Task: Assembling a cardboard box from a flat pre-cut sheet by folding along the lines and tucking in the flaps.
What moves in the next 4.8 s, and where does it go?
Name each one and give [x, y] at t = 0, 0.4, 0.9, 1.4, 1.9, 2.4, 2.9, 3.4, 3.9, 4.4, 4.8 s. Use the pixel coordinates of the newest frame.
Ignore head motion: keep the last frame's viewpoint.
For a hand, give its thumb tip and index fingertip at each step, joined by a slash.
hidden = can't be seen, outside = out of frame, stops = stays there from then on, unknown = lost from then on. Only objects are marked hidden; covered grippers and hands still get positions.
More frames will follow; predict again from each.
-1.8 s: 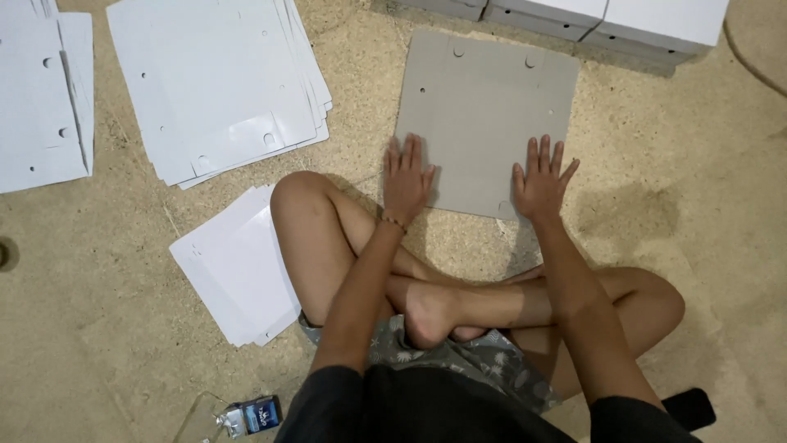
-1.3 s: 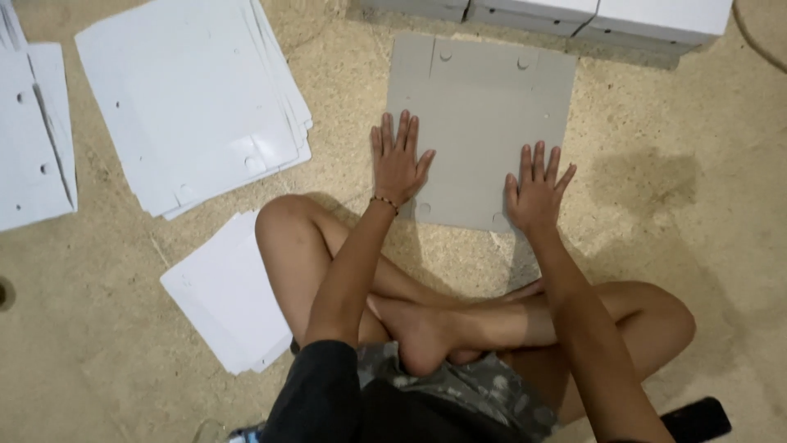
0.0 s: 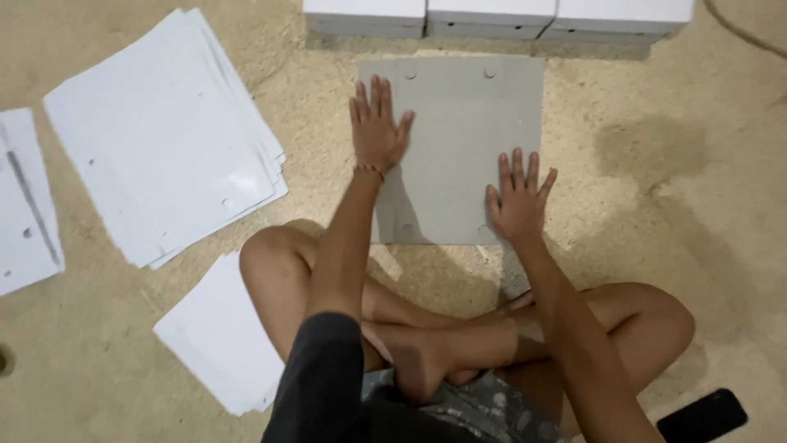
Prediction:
left hand: [413, 114]/[386, 82] [411, 142]/[387, 112] [410, 134]/[384, 104] [409, 152]/[387, 121] [414, 141]/[391, 108] [412, 172]/[385, 140] [414, 199]/[386, 165] [410, 197]/[384, 164] [398, 193]/[388, 165] stops
right hand: [489, 187]/[502, 156] [490, 187]/[503, 157] [489, 186]/[501, 156] [491, 184]/[503, 154] [491, 181]/[503, 151] [489, 185]/[502, 156] [483, 164]/[512, 137] [411, 111]/[435, 76] [402, 166]/[406, 133] [408, 150]/[422, 119] [419, 116]/[438, 83]

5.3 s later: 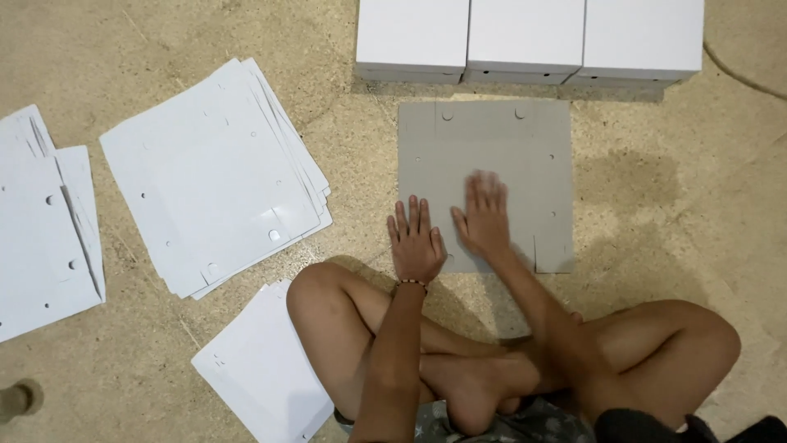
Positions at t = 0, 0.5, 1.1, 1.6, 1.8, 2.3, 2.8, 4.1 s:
grey and white pre-cut cardboard box sheet: [486, 186] [485, 184] [479, 184] [474, 177] [472, 178] [474, 178] [475, 180] [468, 184]
left hand: [435, 228]/[424, 201] [435, 228]/[423, 201] [435, 222]/[419, 197] [513, 150]/[499, 115] [510, 166]/[496, 132] [507, 145]/[490, 115] [528, 202]/[515, 166] [387, 237]/[363, 209]
right hand: [457, 205]/[473, 175] [456, 169]/[468, 138] [538, 188]/[558, 162] [535, 186]/[561, 157] [534, 185]/[559, 155] [534, 182]/[557, 154] [534, 183]/[556, 155] [545, 240]/[568, 225]

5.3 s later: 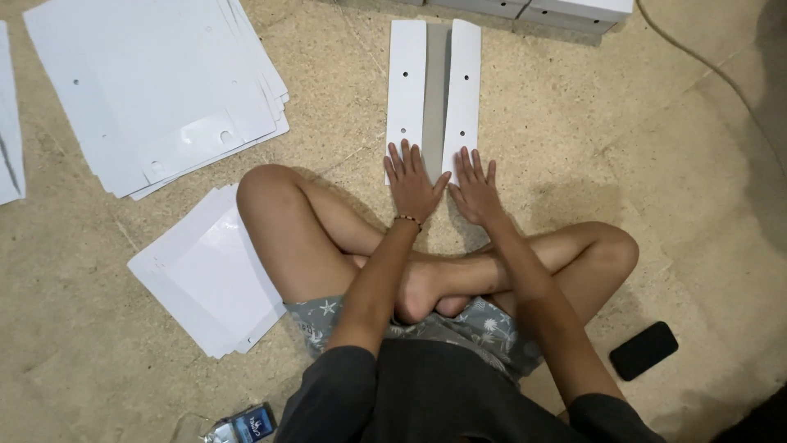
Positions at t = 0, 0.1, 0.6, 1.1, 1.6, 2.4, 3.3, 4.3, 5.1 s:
grey and white pre-cut cardboard box sheet: [433, 103] [433, 103] [428, 98] [429, 97] [430, 98] [431, 97] [428, 95] [436, 86] [442, 81]
left hand: [453, 172]/[415, 147] [452, 172]/[414, 147] [453, 171]/[414, 145] [451, 165]/[411, 137] [455, 169]/[415, 143] [455, 166]/[416, 141] [453, 161]/[414, 137] [422, 147]/[411, 130] [424, 45]/[400, 18]
right hand: [450, 181]/[455, 154] [453, 178]/[464, 151] [451, 124]/[469, 98] [447, 63]/[468, 38] [456, 166]/[471, 141] [452, 142]/[471, 116] [445, 60]/[466, 44] [424, 143]/[420, 119] [417, 143]/[424, 114]

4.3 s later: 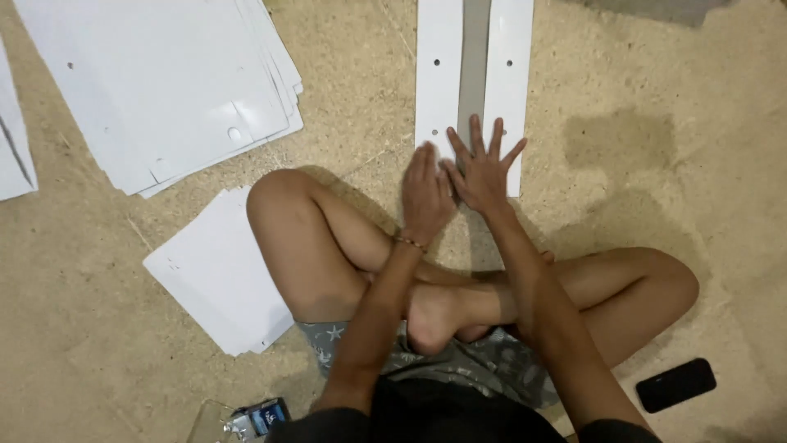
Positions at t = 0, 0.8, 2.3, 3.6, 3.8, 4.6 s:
grey and white pre-cut cardboard box sheet: [472, 94] [480, 84] [477, 86] [481, 79] [480, 78] [490, 113]
left hand: [447, 169]/[437, 145] [464, 35]/outside [452, 159]/[427, 130] [464, 109]/[437, 70] [471, 26]/outside [436, 201]/[437, 163]
right hand: [450, 156]/[449, 128] [443, 157]/[454, 123] [447, 152]/[450, 118] [451, 150]/[452, 116] [448, 147]/[457, 111] [501, 174]/[514, 136]

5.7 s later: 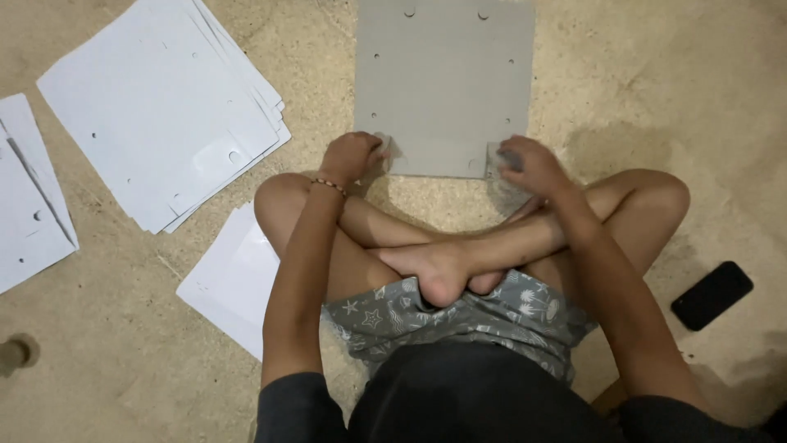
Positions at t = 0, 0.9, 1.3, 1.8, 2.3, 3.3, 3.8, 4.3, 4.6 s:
grey and white pre-cut cardboard box sheet: [443, 84] [441, 82] [441, 82] [444, 58] [440, 67] [435, 72] [432, 84] [434, 66] [432, 75]
left hand: [380, 151]/[377, 139] [393, 192]/[384, 116] [412, 177]/[385, 126] [418, 130]/[385, 113] [438, 138]/[390, 122] [411, 140]/[386, 138] [435, 138]/[386, 134] [401, 124]/[372, 125] [437, 129]/[381, 127]
right hand: [501, 168]/[502, 148] [481, 181]/[498, 116] [488, 159]/[500, 124] [480, 116]/[506, 111] [450, 136]/[494, 113] [469, 141]/[504, 125] [443, 144]/[495, 126] [467, 127]/[504, 122] [443, 132]/[497, 121]

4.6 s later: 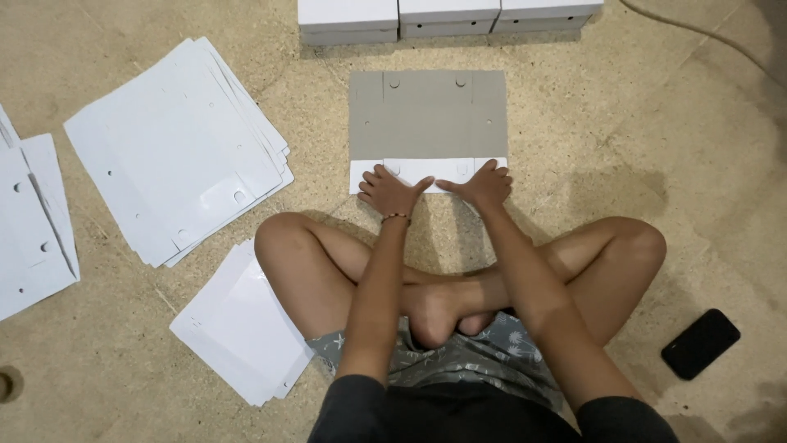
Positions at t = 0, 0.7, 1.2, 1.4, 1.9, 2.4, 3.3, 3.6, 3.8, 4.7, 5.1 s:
grey and white pre-cut cardboard box sheet: [428, 130] [431, 128] [430, 124] [432, 124] [430, 127] [429, 128] [424, 124] [425, 125] [429, 127] [433, 162] [422, 162]
left hand: [432, 176]/[382, 174] [427, 175]/[394, 174] [410, 171]/[388, 176] [433, 174]/[393, 172] [415, 172]/[386, 174] [395, 177]/[376, 183] [408, 175]/[388, 168] [407, 175]/[387, 176] [407, 175]/[389, 174] [440, 226]/[410, 173] [383, 215]/[397, 166]
right hand: [437, 179]/[487, 170] [441, 174]/[493, 170] [457, 175]/[496, 168] [439, 176]/[492, 164] [454, 177]/[495, 173] [460, 179]/[496, 177] [440, 170]/[490, 165] [455, 177]/[493, 171] [458, 183]/[493, 184] [451, 213]/[461, 201] [460, 205]/[466, 183]

